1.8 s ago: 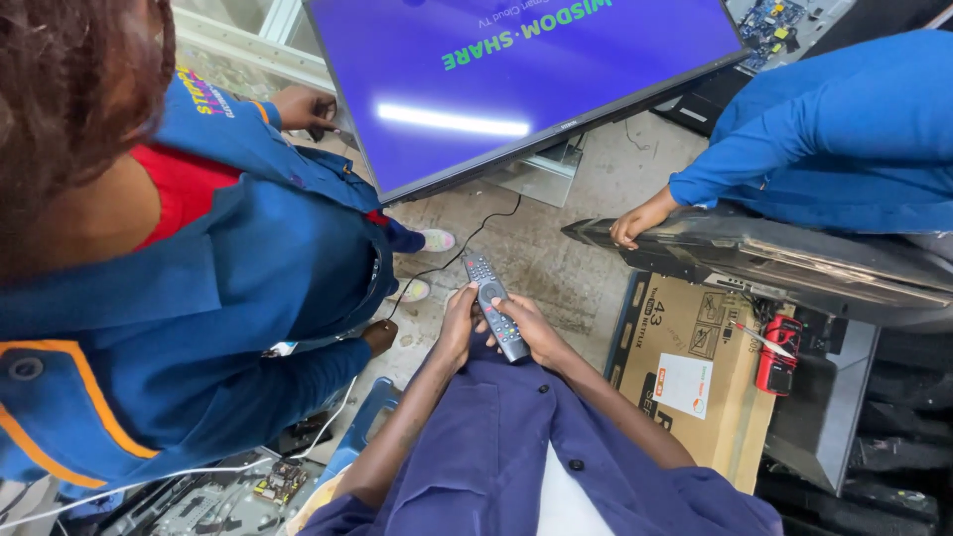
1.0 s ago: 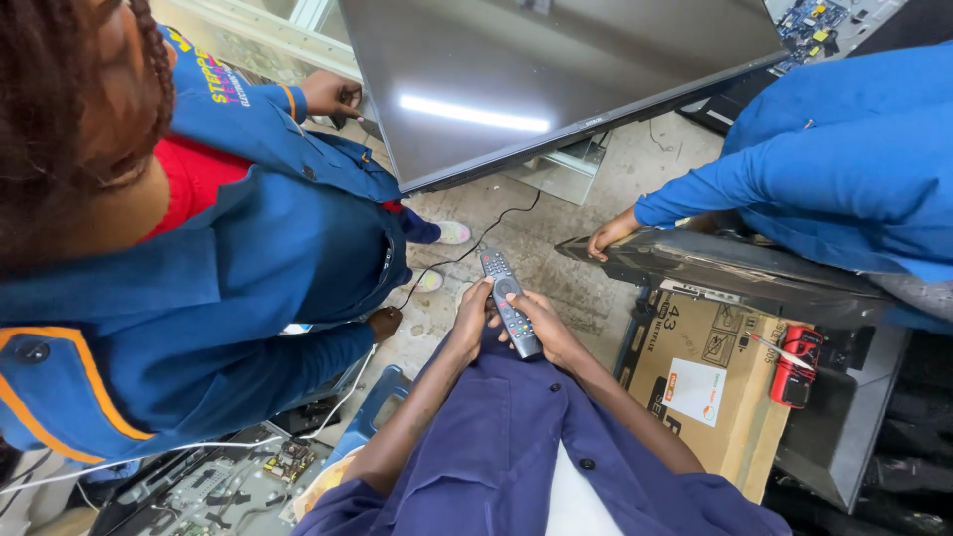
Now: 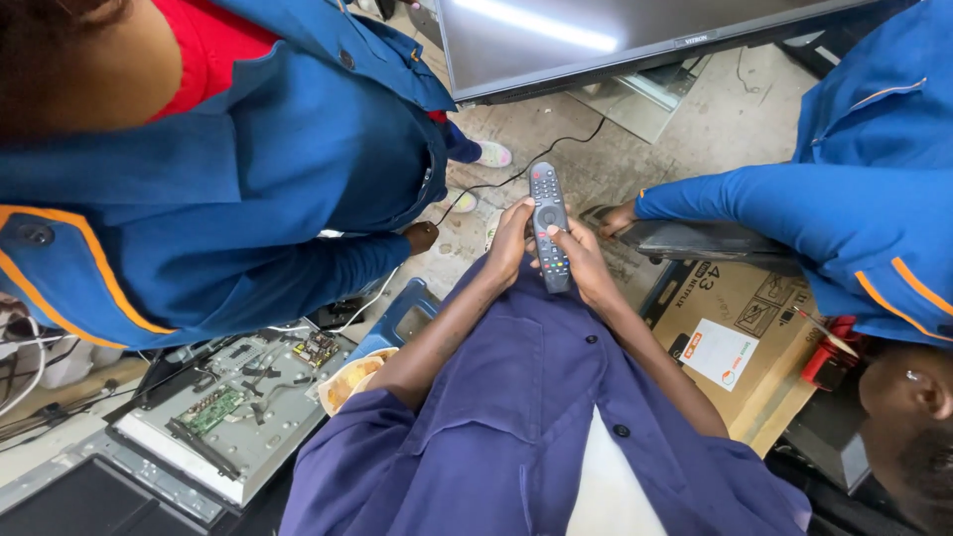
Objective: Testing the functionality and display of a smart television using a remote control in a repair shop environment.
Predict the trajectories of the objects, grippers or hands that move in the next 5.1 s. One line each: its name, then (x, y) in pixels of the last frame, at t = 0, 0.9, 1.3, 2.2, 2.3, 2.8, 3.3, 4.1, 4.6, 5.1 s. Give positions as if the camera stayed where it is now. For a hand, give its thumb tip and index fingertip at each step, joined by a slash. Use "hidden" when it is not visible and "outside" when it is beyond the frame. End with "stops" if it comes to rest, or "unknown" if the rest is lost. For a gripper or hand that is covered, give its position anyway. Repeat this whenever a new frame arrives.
right hand: (545, 226)/(538, 220) (540, 231)/(532, 228) (543, 227)/(534, 226) (544, 231)/(536, 231) (543, 231)/(535, 231) (537, 231)/(530, 232) (533, 232)/(525, 235) stops

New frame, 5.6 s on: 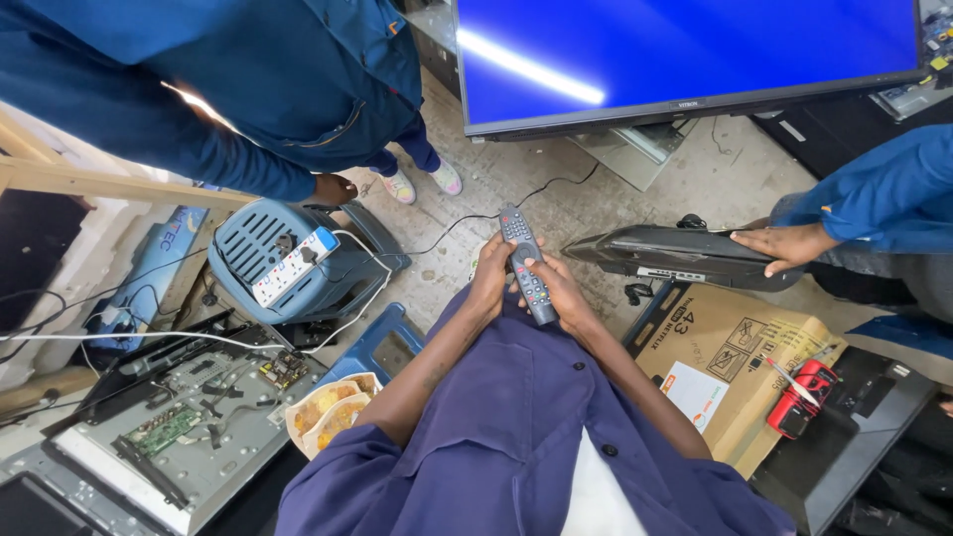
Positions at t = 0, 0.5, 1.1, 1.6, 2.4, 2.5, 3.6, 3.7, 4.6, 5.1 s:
black remote control: (527, 265) (529, 266) (531, 265) (533, 263) (534, 258) (532, 258) (530, 265) (530, 266) (524, 281) (508, 307)
left hand: (520, 241)/(529, 236) (523, 241)/(533, 239) (525, 241)/(536, 237) (526, 238)/(536, 235) (521, 235)/(536, 219) (517, 233)/(533, 212) (513, 234)/(531, 216) (513, 235)/(531, 216) (505, 259)/(511, 244) (484, 289)/(490, 274)
right hand: (523, 258)/(516, 261) (524, 257)/(515, 261) (526, 260)/(516, 262) (527, 257)/(517, 260) (530, 255)/(523, 257) (530, 257)/(524, 261) (527, 263)/(519, 265) (526, 264)/(519, 265) (522, 277)/(518, 285) (510, 303)/(506, 311)

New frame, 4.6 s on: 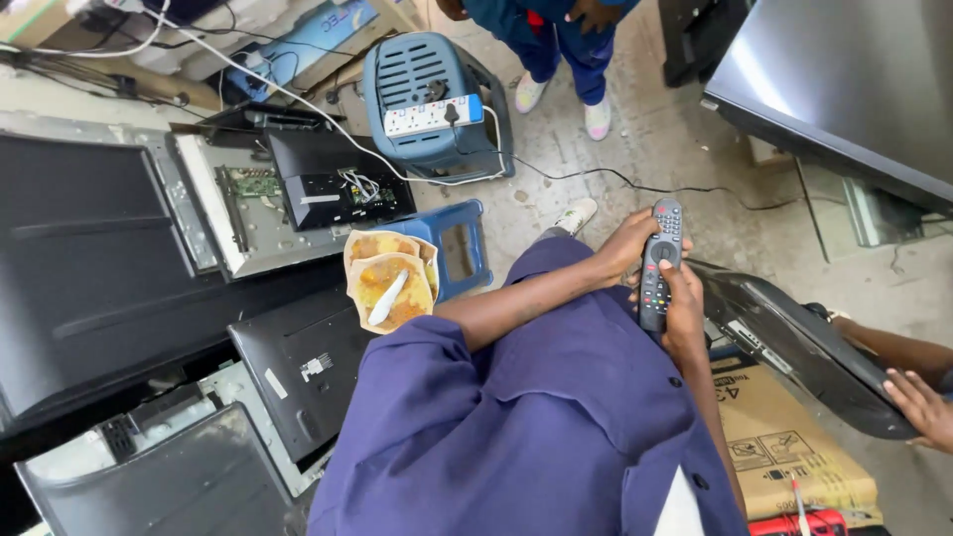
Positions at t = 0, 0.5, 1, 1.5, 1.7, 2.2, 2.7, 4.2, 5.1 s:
black remote control: (660, 265) (625, 278) (597, 352) (607, 370) (609, 373) (581, 348) (545, 301) (571, 387) (483, 384)
left hand: (658, 233)/(674, 223) (618, 248)/(632, 238) (592, 322)/(601, 312) (596, 339)/(607, 328) (602, 341)/(611, 335) (548, 273)/(560, 267) (464, 135)/(461, 100) (474, 412)/(473, 400) (440, 338)/(451, 337)
right hand: (661, 260)/(648, 264) (630, 276)/(617, 279) (602, 345)/(595, 344) (605, 373)/(594, 370) (608, 374)/(597, 370) (580, 345)/(573, 347) (546, 293)/(540, 302) (565, 381)/(559, 388) (481, 383)/(480, 379)

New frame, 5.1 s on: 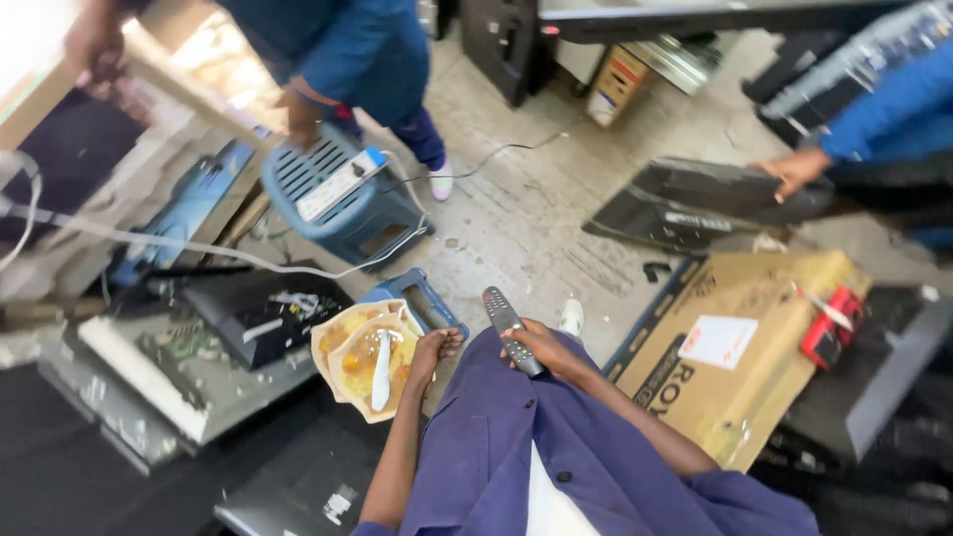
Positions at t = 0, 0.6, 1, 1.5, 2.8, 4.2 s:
black remote control: (511, 331) (521, 303) (529, 279) (553, 272) (535, 272) (535, 276)
left hand: (448, 335)/(457, 333) (512, 275)/(530, 282) (508, 259)/(524, 264) (524, 250)/(540, 252) (511, 253)/(528, 252) (508, 257)/(528, 255)
right hand: (509, 327)/(505, 330) (612, 274)/(604, 270) (713, 187)/(721, 146) (708, 197)/(696, 153) (711, 201)/(686, 158) (702, 191)/(695, 150)

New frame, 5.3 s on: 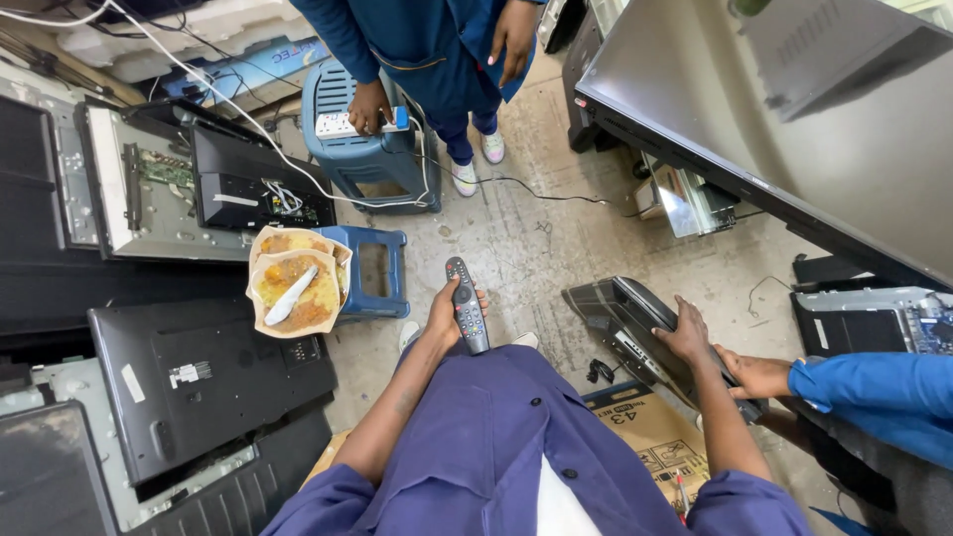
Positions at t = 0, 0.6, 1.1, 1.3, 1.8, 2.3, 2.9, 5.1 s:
black remote control: (466, 305) (432, 292) (326, 277) (294, 281) (282, 269) (293, 236) (393, 143) outside
black power plug with cord: hidden hidden hidden hidden hidden (380, 109) (646, 195) hidden
left hand: (458, 275)/(475, 284) (419, 262)/(439, 268) (313, 251)/(336, 255) (281, 259)/(304, 262) (267, 251)/(290, 254) (292, 217)/(305, 220) (411, 139)/(407, 108) outside
right hand: (652, 328)/(675, 292) (488, 240)/(499, 201) (373, 154)/(376, 142) (363, 131)/(373, 117) (365, 115)/(364, 127) (385, 118)/(376, 124) (609, 232)/(598, 219) unknown

